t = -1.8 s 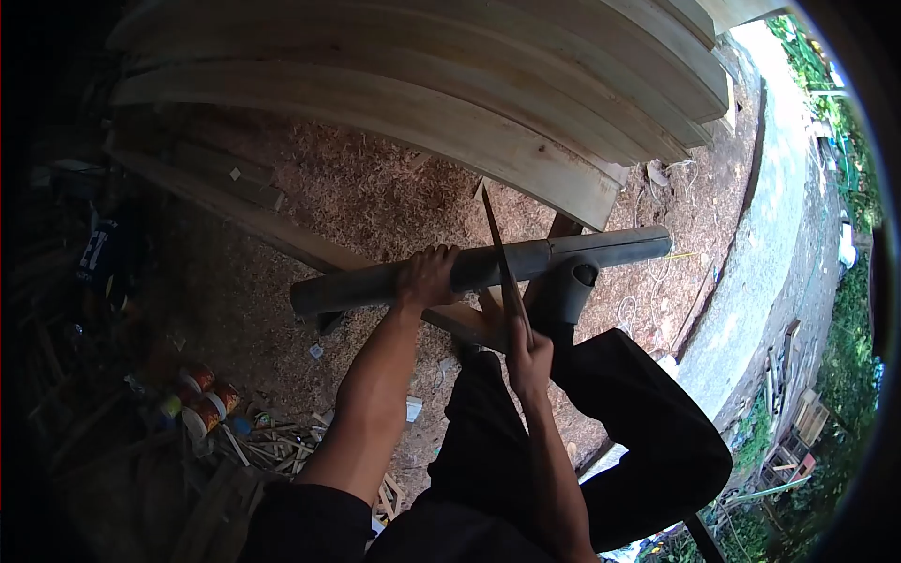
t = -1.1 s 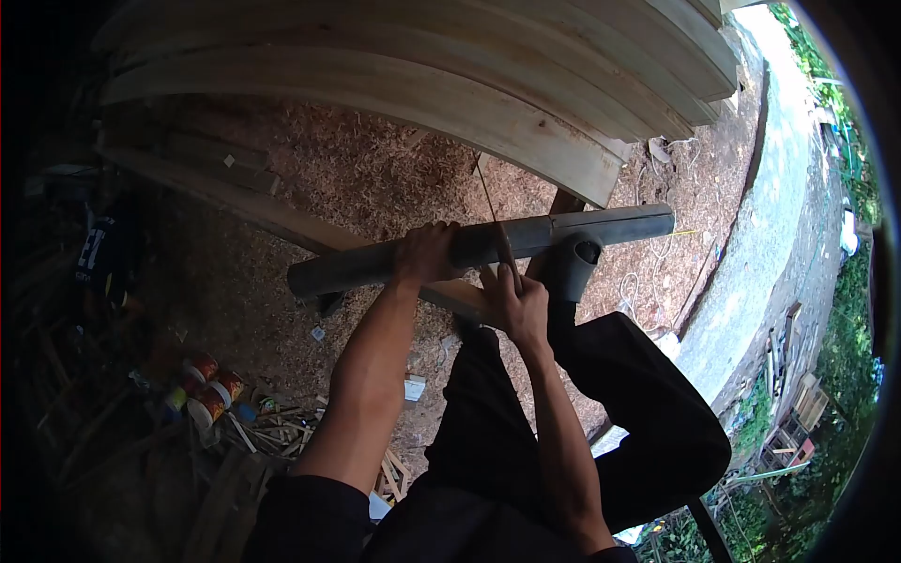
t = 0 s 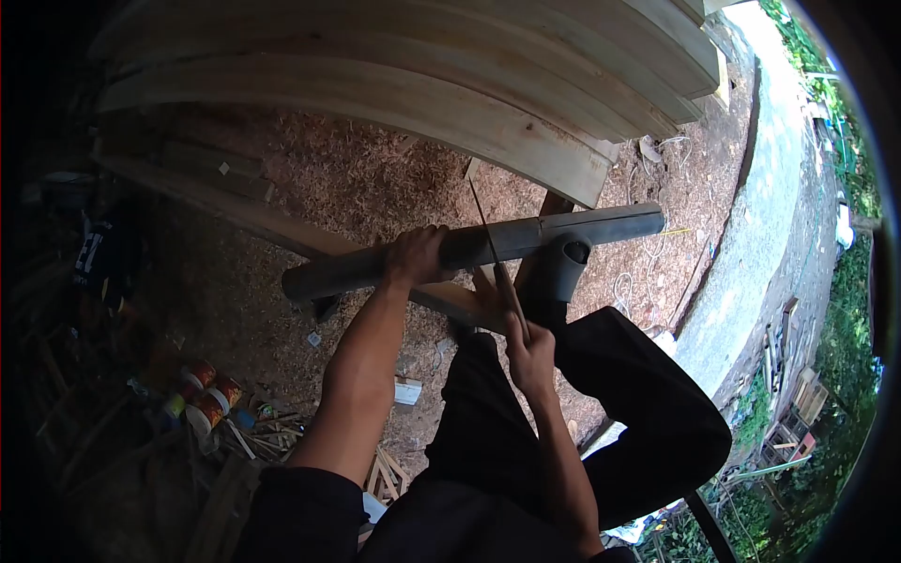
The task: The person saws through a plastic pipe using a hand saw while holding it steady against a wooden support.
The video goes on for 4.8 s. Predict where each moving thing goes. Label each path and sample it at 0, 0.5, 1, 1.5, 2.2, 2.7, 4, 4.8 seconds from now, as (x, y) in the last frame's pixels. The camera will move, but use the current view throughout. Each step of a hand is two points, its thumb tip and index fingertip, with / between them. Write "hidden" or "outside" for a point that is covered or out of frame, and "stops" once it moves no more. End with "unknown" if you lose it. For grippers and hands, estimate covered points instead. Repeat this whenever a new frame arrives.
hand saw with wooden handle: (501, 273) (492, 243) (489, 235) (487, 228) (513, 314) (511, 303) (493, 227) (518, 306)
right hand: (508, 311)/(507, 339) (498, 275)/(499, 296) (495, 268)/(495, 293) (495, 267)/(495, 293) (521, 364)/(516, 391) (522, 350)/(518, 380) (505, 261)/(503, 297) (529, 351)/(520, 382)

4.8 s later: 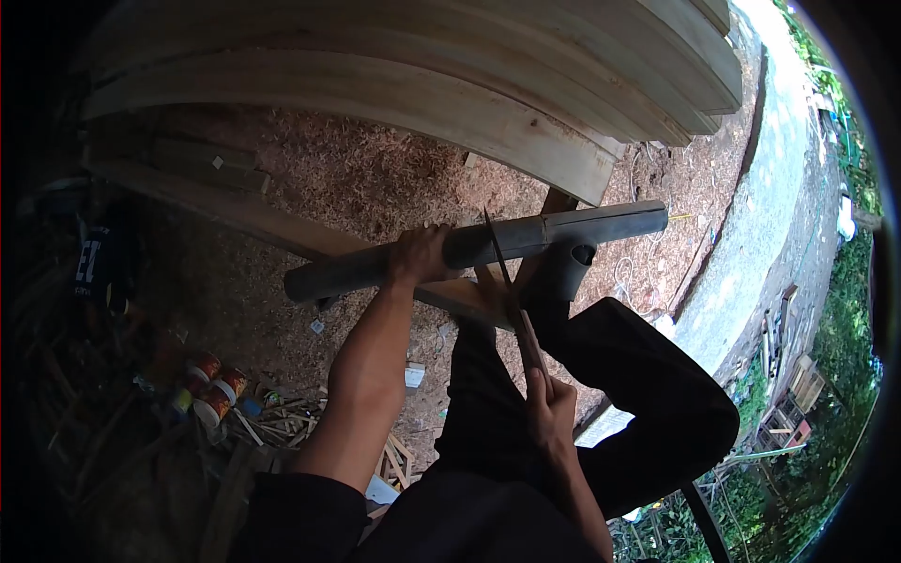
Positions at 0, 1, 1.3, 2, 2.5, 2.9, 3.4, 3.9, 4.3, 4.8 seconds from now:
hand saw with wooden handle: (522, 317) (527, 337) (487, 219) (526, 326) (522, 310) (493, 227) (520, 280) (489, 221) (499, 254) (506, 282)
right hand: (532, 362)/(523, 389) (538, 394)/(529, 412) (496, 245)/(500, 280) (540, 380)/(528, 405) (533, 363)/(527, 389) (502, 263)/(506, 286) (535, 320)/(536, 354) (491, 253)/(498, 278) (509, 299)/(506, 328) (514, 327)/(513, 354)

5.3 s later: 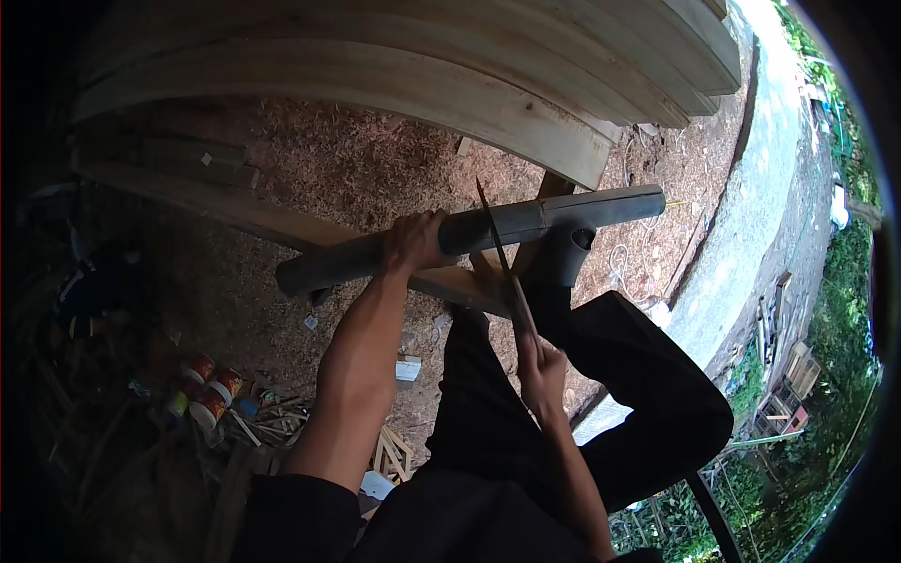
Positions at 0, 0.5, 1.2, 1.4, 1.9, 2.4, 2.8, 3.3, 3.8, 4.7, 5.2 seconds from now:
hand saw with wooden handle: (512, 286) (504, 256) (489, 208) (525, 311) (528, 315) (531, 326) (509, 259) (512, 271) (511, 275) (512, 278) (518, 281)
right hand: (523, 336)/(515, 360) (514, 301)/(511, 327) (504, 237)/(506, 270) (541, 367)/(532, 394) (540, 362)/(529, 384) (543, 372)/(535, 401) (524, 300)/(521, 335) (523, 313)/(517, 336) (522, 324)/(522, 358) (530, 321)/(517, 353) (532, 316)/(529, 358)

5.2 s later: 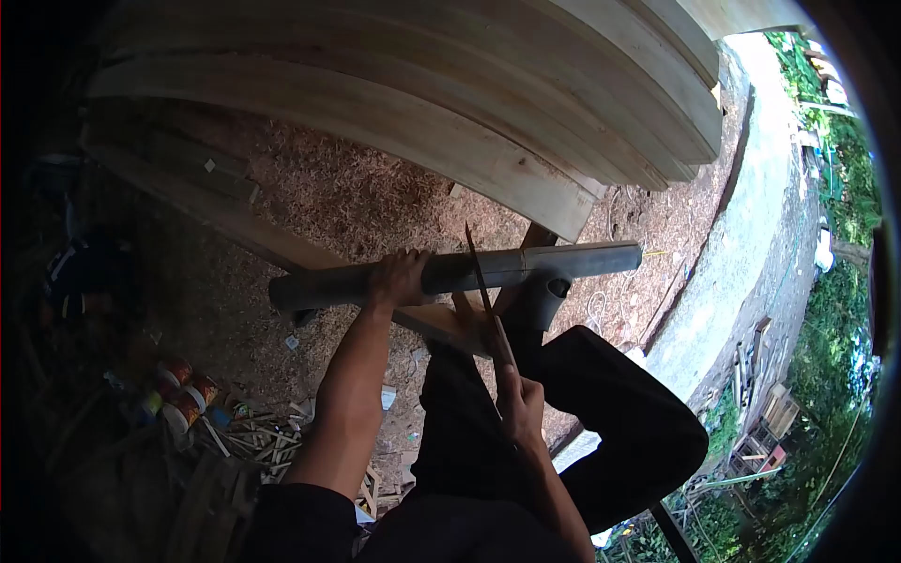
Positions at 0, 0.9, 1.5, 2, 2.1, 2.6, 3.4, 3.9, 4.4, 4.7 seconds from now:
hand saw with wooden handle: (496, 325) (480, 269) (481, 279) (481, 267) (498, 326) (493, 319) (471, 251) (516, 375) (489, 320) (481, 300)
right hand: (506, 358)/(501, 395) (494, 296)/(488, 326) (492, 307)/(488, 339) (490, 286)/(487, 315) (511, 371)/(505, 400) (503, 359)/(500, 392) (476, 275)/(480, 305) (524, 428)/(519, 453) (500, 358)/(497, 390) (487, 332)/(484, 363)

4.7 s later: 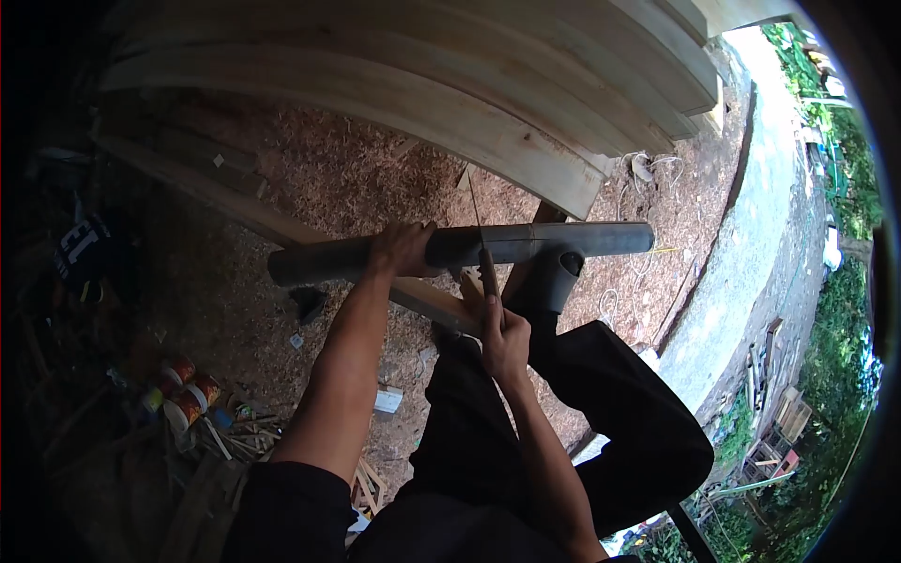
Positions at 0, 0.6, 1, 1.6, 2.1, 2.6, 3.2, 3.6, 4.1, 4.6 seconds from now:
hand saw with wooden handle: (487, 262) (507, 310) (491, 245) (500, 292) (501, 292) (489, 253) (493, 258) (496, 307) (497, 296) (495, 242)
right hand: (495, 294)/(492, 333) (524, 357)/(514, 394) (503, 273)/(499, 315) (517, 336)/(509, 376) (517, 338)/(506, 380) (499, 282)/(494, 320) (513, 295)/(498, 332) (510, 348)/(501, 385) (505, 336)/(497, 372) (508, 272)/(494, 309)

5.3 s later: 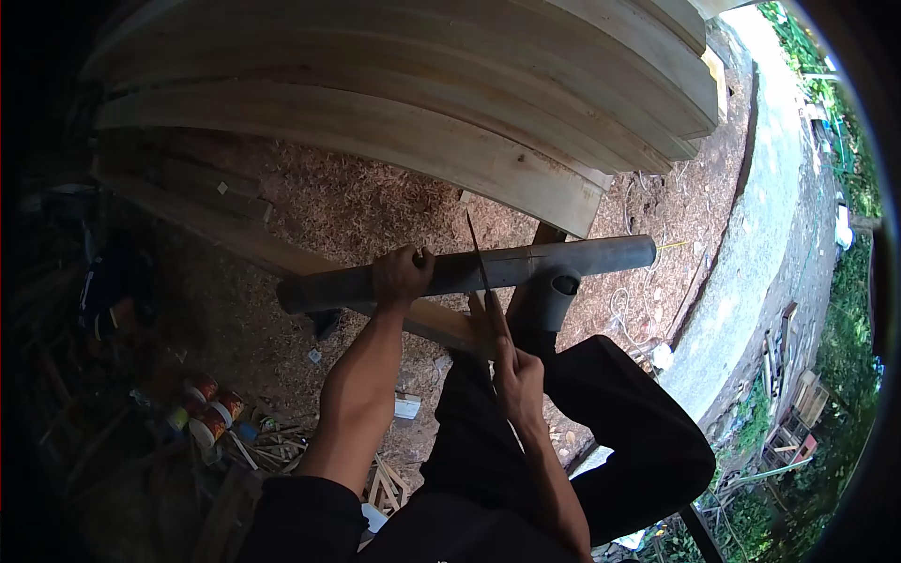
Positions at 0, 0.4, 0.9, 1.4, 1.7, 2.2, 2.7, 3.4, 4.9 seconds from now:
hand saw with wooden handle: (493, 303) (481, 263) (480, 261) (481, 264) (490, 313) (491, 317) (499, 333) (475, 246) (483, 277)
right hand: (501, 339)/(493, 371) (489, 289)/(490, 317) (489, 288)/(491, 319) (492, 283)/(490, 318) (501, 350)/(497, 384) (498, 355)/(495, 389) (509, 374)/(504, 407) (474, 264)/(480, 297) (486, 311)/(486, 337)

